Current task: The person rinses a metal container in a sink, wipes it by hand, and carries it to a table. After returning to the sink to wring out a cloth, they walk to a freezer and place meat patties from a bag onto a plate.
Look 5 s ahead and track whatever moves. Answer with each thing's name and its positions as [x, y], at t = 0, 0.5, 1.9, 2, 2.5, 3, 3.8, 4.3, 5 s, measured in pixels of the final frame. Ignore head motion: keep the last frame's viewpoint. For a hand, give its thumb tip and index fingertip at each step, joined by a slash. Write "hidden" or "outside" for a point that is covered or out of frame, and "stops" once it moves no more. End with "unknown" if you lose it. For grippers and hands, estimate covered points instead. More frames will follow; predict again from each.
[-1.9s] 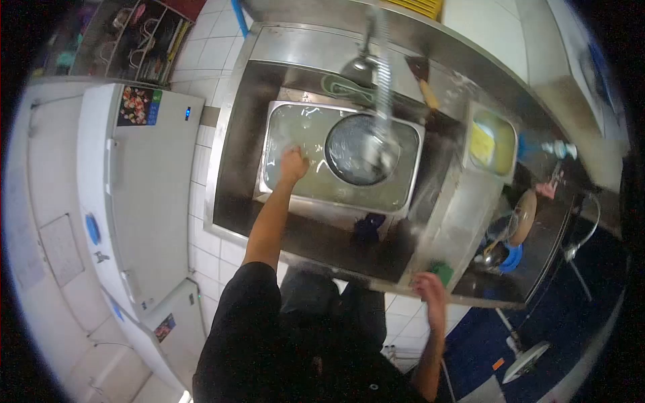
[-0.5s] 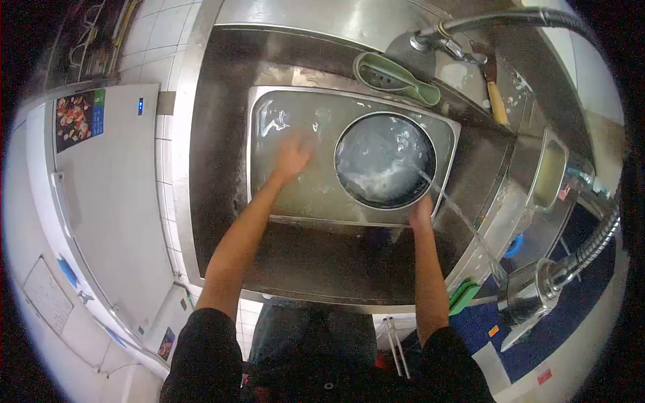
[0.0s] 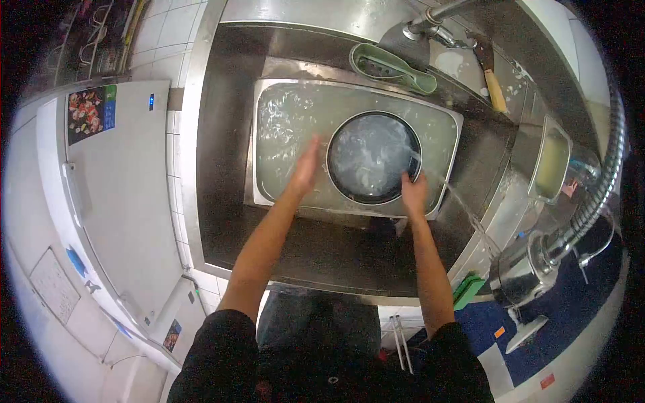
large rectangular steel pan: [353, 149] [354, 147] [335, 174] [333, 181] [341, 185] [342, 187] [341, 188] [339, 190] [339, 180]
round metal pot with dark interior: [374, 158] [368, 167] [421, 217] [424, 213] [431, 143] [421, 124] [424, 183] stops
left hand: [320, 138]/[328, 142] [311, 206]/[303, 198] [353, 254]/[347, 237] [349, 260]/[345, 244] [350, 261]/[343, 245] [353, 263]/[344, 244] [256, 182]/[249, 180] [250, 174]/[243, 178] [246, 157]/[238, 155]
right hand: [403, 171]/[413, 167] [401, 187]/[403, 175] [457, 237]/[460, 227] [461, 231]/[463, 222] [462, 176]/[466, 180] [462, 129]/[464, 132] [411, 226]/[424, 222] [416, 238]/[420, 242] [424, 240]/[425, 239]

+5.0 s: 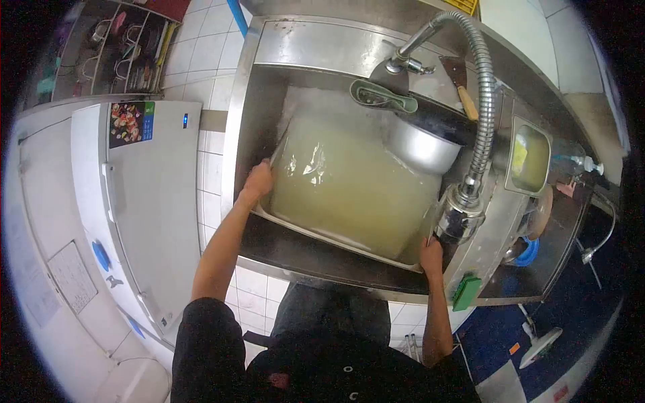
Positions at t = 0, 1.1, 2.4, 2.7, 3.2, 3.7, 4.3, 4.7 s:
large rectangular steel pan: [351, 191] [345, 253] [349, 317] [347, 335] [412, 315] [477, 331] [466, 337] [422, 302]
left hand: [273, 168]/[267, 167] [260, 206]/[257, 201] [235, 272]/[225, 264] [231, 297]/[226, 296] [278, 217]/[279, 215] [393, 196]/[384, 173] [394, 167]/[384, 146] [303, 205]/[312, 206]
right hand: [423, 239]/[425, 240] [444, 258]/[448, 262] [431, 355]/[438, 355] [428, 354]/[429, 356] [476, 387]/[482, 384] outside unknown

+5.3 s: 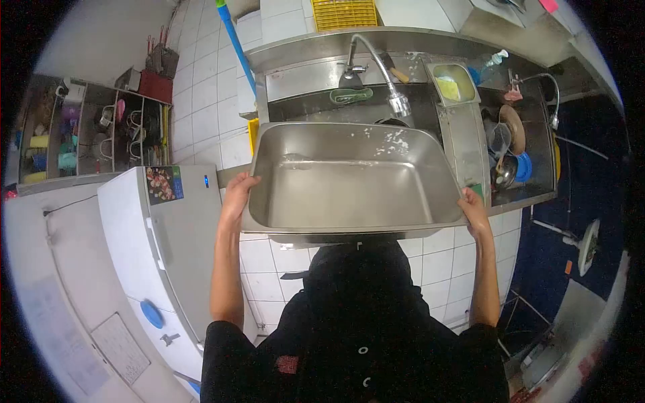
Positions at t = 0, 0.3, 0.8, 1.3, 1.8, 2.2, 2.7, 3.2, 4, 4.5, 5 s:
large rectangular steel pan: [351, 181] [341, 180] [344, 184] [395, 175] [401, 178] [314, 180] [282, 174] [295, 189] [370, 168] [414, 170] [418, 168]
left hand: [257, 176]/[260, 174] [244, 184]/[248, 182] [270, 200]/[270, 195] [285, 182]/[285, 178] [299, 183]/[299, 177] [250, 229]/[246, 225] [327, 239]/[320, 251] [385, 251]/[389, 252] [282, 185]/[279, 184] [329, 162]/[337, 167] [341, 168]/[343, 184]
right hand: [458, 202]/[455, 194] [440, 188]/[439, 187] [443, 182]/[445, 185] [497, 180]/[494, 165] [506, 192]/[503, 176] [419, 165]/[422, 163] [350, 130]/[347, 143] [303, 145]/[308, 153] [446, 141]/[448, 141] [491, 159]/[492, 161] [432, 149]/[450, 137]

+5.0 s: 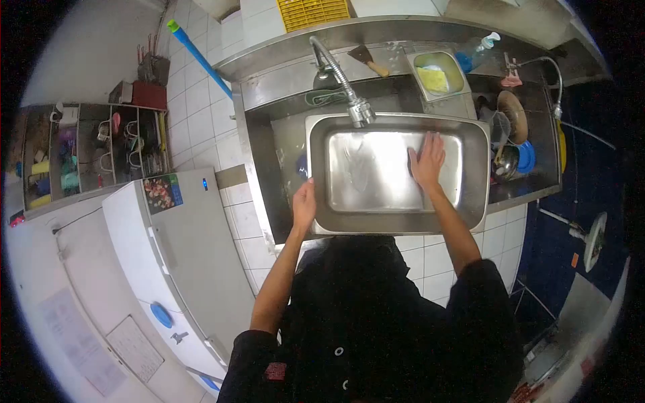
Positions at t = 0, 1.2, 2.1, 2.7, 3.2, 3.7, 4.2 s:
large rectangular steel pan: [395, 173] [398, 182] [388, 186] [371, 186] [285, 202] [254, 217] [252, 208]
left hand: [311, 180]/[316, 195] [311, 195]/[318, 209] [303, 205]/[314, 210] [282, 209]/[295, 212] [225, 260]/[223, 247] [235, 302]/[225, 311] [236, 309]/[221, 321]
right hand: [414, 149]/[435, 134] [342, 144]/[330, 124] [421, 154]/[445, 150] [454, 167]/[466, 161] [375, 137]/[380, 141] [320, 116]/[331, 118] [342, 96]/[337, 96]

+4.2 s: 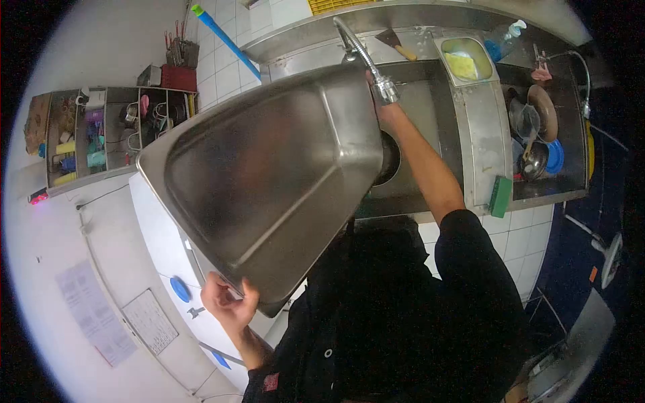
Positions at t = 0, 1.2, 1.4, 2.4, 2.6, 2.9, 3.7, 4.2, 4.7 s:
large rectangular steel pan: [272, 181] [281, 182] [295, 186] [286, 183] [294, 183] [315, 184] [300, 199] stops
left hand: [245, 279]/[229, 289] [300, 293]/[288, 312] [303, 294]/[291, 308] [277, 234]/[268, 247] [282, 233]/[273, 246] [285, 231]/[277, 241] [293, 236]/[283, 248] [301, 240]/[290, 250] [288, 240]/[276, 249]
right hand: [369, 78]/[364, 78] [369, 71]/[354, 73] [380, 83]/[369, 85] [342, 188]/[341, 158] [342, 192]/[338, 167] [366, 176]/[360, 157] [369, 173]/[377, 164] [363, 153]/[377, 143] [368, 150]/[375, 145]

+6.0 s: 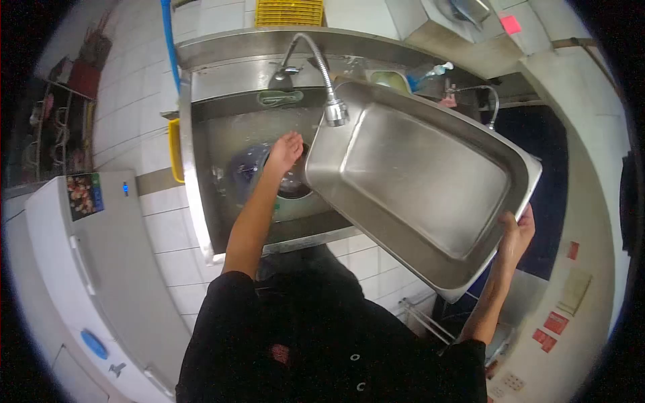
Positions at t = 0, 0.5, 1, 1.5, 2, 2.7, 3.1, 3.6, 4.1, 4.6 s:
large rectangular steel pan: [418, 181] [489, 185] [488, 173] [457, 195] [395, 185] [343, 172] [336, 168] [350, 173] [275, 177] [284, 193]
left hand: [292, 132]/[297, 134] [310, 113]/[313, 116] [310, 100]/[321, 104] [391, 178]/[390, 160] [402, 186]/[403, 154] [323, 170]/[323, 164] [321, 114]/[326, 115] [257, 167]/[261, 171] [181, 209]/[181, 223] [183, 215]/[187, 223]
right hand: [506, 216]/[511, 199] [573, 264]/[579, 262] [579, 246]/[582, 254] [541, 215]/[547, 211] [468, 173]/[473, 171] [408, 149]/[414, 148] [402, 149]/[406, 146] [428, 156]/[432, 154] [388, 131]/[376, 136] [387, 137]/[381, 148]

